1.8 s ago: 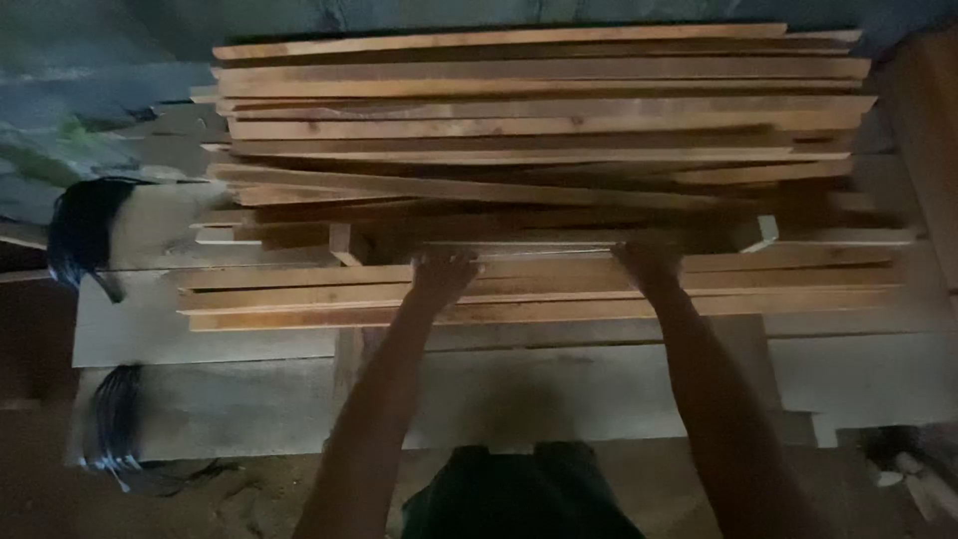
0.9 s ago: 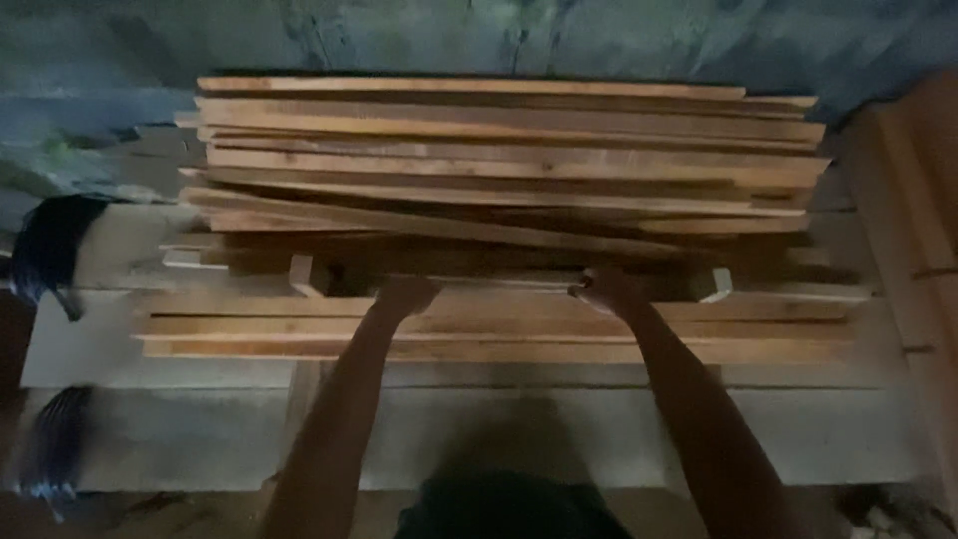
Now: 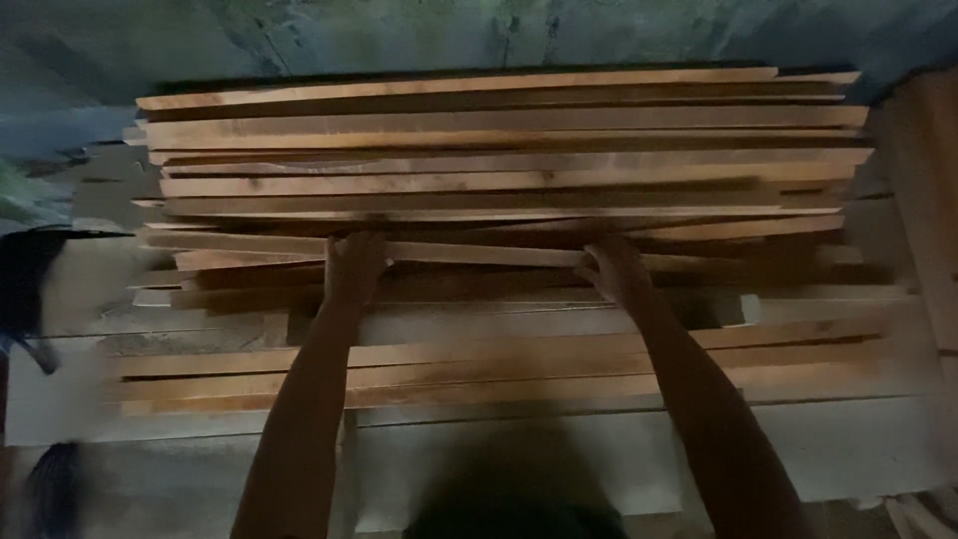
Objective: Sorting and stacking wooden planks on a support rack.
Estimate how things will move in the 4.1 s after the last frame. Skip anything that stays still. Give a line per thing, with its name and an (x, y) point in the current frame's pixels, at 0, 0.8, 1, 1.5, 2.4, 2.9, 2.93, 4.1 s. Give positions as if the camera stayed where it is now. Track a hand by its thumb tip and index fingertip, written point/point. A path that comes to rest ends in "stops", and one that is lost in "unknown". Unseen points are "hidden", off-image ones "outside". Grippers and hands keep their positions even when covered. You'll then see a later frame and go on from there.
long wooden plank: (486, 255) (482, 245) (489, 270) (460, 319) (479, 361) (478, 360) stops
left hand: (378, 265)/(379, 233) (372, 264)/(353, 221) (375, 269)/(339, 245) (347, 321)/(330, 299) (385, 372)/(363, 351) (378, 369)/(367, 351) (378, 368)/(365, 351) (365, 364)/(366, 348)
right hand: (576, 268)/(584, 246) (612, 223)/(624, 223) (620, 238)/(632, 241) (605, 319)/(624, 287) (582, 364)/(594, 341) (586, 362)/(597, 343) (586, 361)/(598, 342) (597, 356)/(592, 335)

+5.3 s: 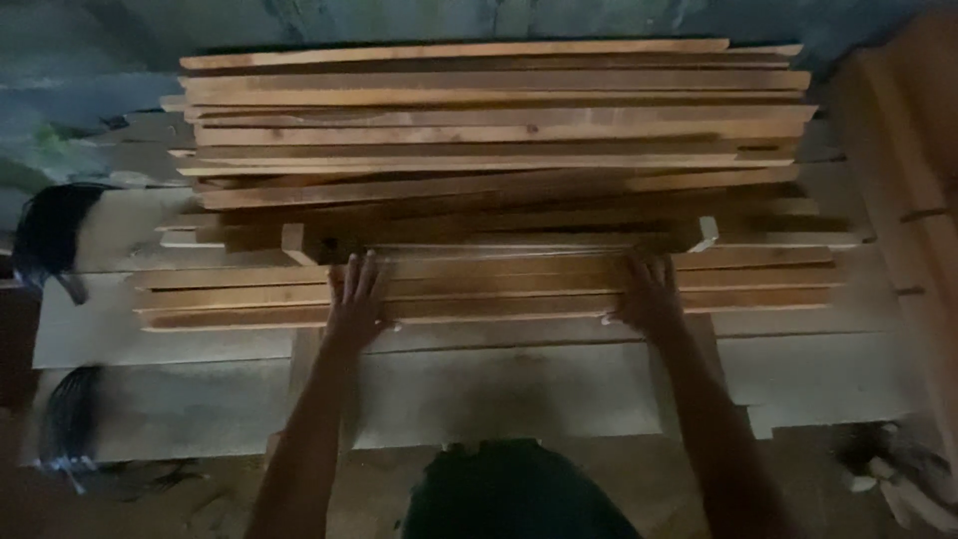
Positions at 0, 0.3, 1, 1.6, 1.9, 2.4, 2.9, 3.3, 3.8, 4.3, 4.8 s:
long wooden plank: hidden hidden hidden hidden (503, 216) (503, 216) (503, 222) (487, 212) (482, 195) (503, 233) (500, 293)
left hand: (390, 321)/(387, 265) (397, 317)/(396, 264) (440, 316)/(414, 253) (459, 284)/(442, 259) (445, 254)/(437, 268) (455, 243)/(449, 247) (419, 236)/(418, 223) (412, 226)/(411, 210) (395, 207)/(391, 193) (423, 251)/(395, 225) (413, 312)/(398, 293)
right hand: (610, 306)/(612, 257) (606, 309)/(603, 253) (534, 316)/(542, 248) (532, 296)/(550, 263) (536, 261)/(553, 271) (540, 235)/(551, 242) (558, 227)/(559, 212) (563, 221)/(565, 199) (575, 209)/(578, 178) (596, 246)/(617, 214) (585, 303)/(613, 281)

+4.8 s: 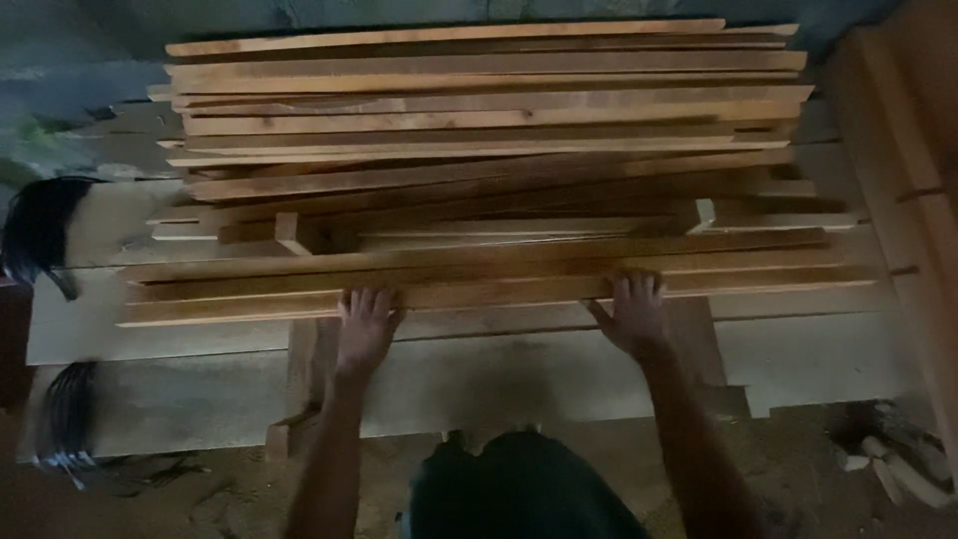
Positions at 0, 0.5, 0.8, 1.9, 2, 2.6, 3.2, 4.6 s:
left hand: (407, 314)/(391, 296) (407, 318)/(405, 307) (411, 309)/(398, 287) (455, 325)/(453, 255) (457, 322)/(454, 253) (433, 271)/(430, 252) (488, 271)/(493, 248) (489, 303)/(503, 245)
right hand: (585, 302)/(613, 279) (585, 312)/(601, 290) (586, 302)/(610, 277) (518, 315)/(523, 245) (520, 319)/(525, 246) (521, 267)/(540, 258) (521, 259)/(539, 237) (614, 297)/(603, 231)

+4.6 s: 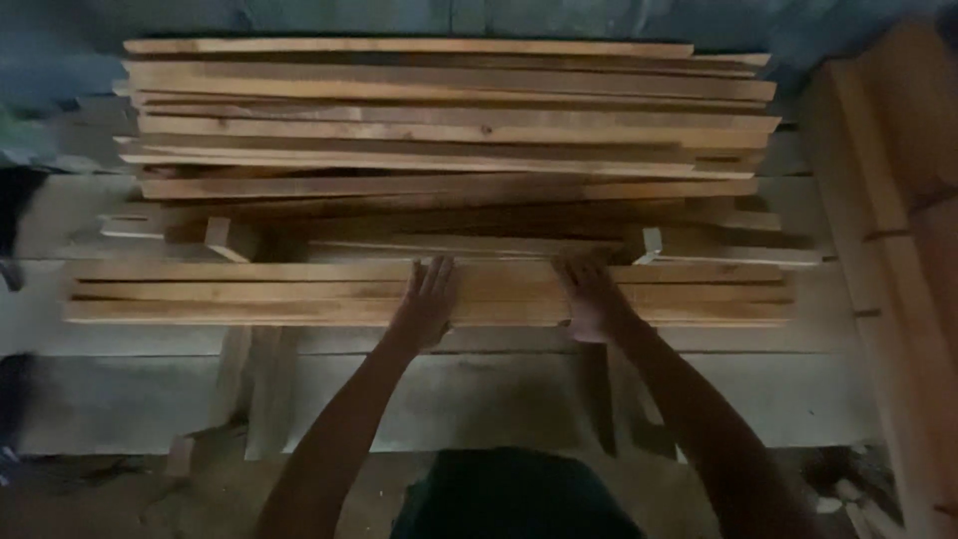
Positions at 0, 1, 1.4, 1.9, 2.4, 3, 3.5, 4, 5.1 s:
long wooden plank: (431, 311) (443, 305) (440, 302) (448, 304) (450, 306) (447, 293) (440, 302) (467, 295) (444, 297)
left hand: (441, 325)/(454, 269) (530, 310)/(539, 269) (541, 319)/(564, 263) (567, 321)/(577, 267) (576, 316)/(595, 264) (579, 306)/(593, 262) (528, 302)/(537, 255) (365, 316)/(358, 252) (368, 314)/(361, 257)
right hand: (561, 327)/(553, 260) (572, 321)/(565, 255) (589, 328)/(579, 260) (681, 320)/(683, 256) (674, 318)/(668, 256) (622, 329)/(629, 275) (589, 335)/(612, 270) (499, 306)/(497, 251) (484, 316)/(492, 251)

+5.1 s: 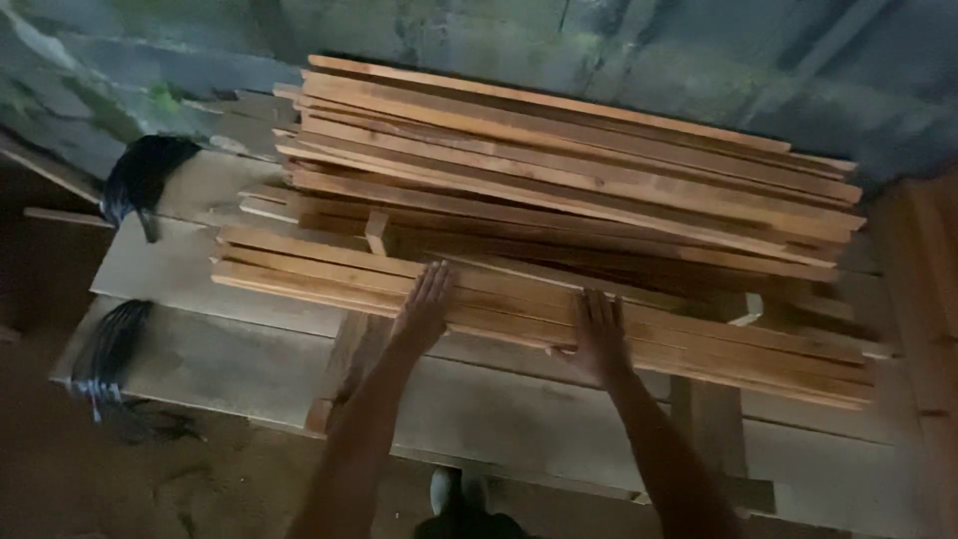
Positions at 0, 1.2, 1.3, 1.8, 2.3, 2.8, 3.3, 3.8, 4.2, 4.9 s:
long wooden plank: (516, 326) (541, 343) (541, 344) (532, 338) (530, 343) (531, 336) (536, 334) (517, 339) stops
left hand: (437, 328)/(449, 274) (342, 319)/(352, 260) (345, 323)/(353, 260) (337, 317)/(353, 265) (342, 321)/(347, 262) (337, 318)/(347, 257) (315, 308)/(319, 262) (266, 297)/(249, 279) (251, 288)/(250, 277) (245, 298)/(245, 281)
right hand: (551, 352)/(573, 293) (420, 329)/(434, 272) (418, 340)/(430, 271) (422, 322)/(426, 280) (411, 338)/(429, 278) (397, 331)/(428, 269) (430, 331)/(429, 300) (419, 327)/(423, 303) (426, 328)/(429, 305) (427, 328)/(429, 303)

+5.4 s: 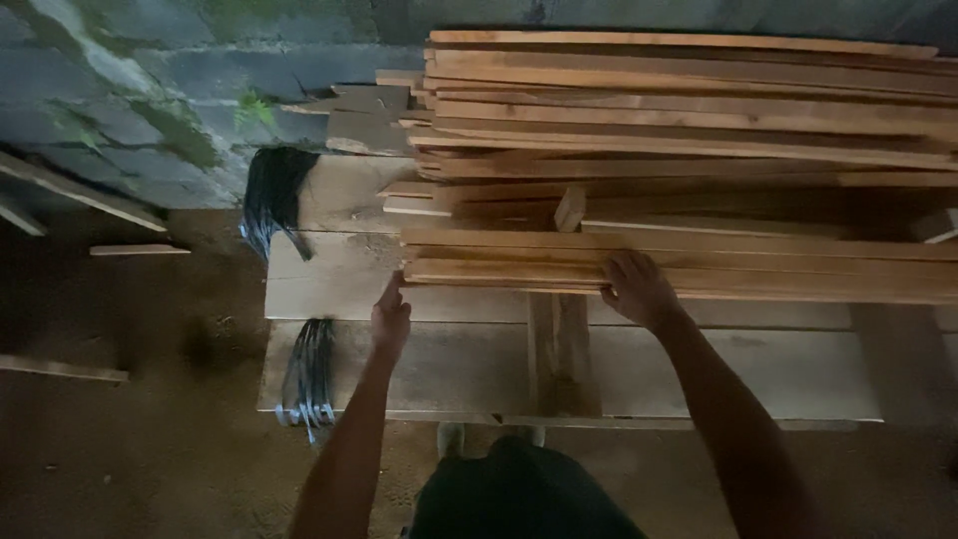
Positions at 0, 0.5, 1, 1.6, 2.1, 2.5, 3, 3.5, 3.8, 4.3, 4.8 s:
left hand: (404, 304)/(398, 268) (414, 300)/(404, 270) (406, 291)/(397, 269) (396, 275)/(396, 269) (403, 275)/(403, 267) (406, 275)/(404, 269) (404, 276)/(403, 268) (406, 285)/(406, 281) (409, 270)/(402, 262) (406, 270)/(406, 259) (392, 260)/(404, 257)
right hand: (606, 287)/(605, 263) (604, 286)/(603, 264) (599, 283)/(599, 259) (595, 286)/(597, 261) (595, 288)/(596, 266) (589, 284)/(595, 268) (582, 282)/(591, 264) (582, 284)/(597, 270) (577, 283)/(584, 259) (565, 284)/(559, 269) (568, 282)/(561, 269)

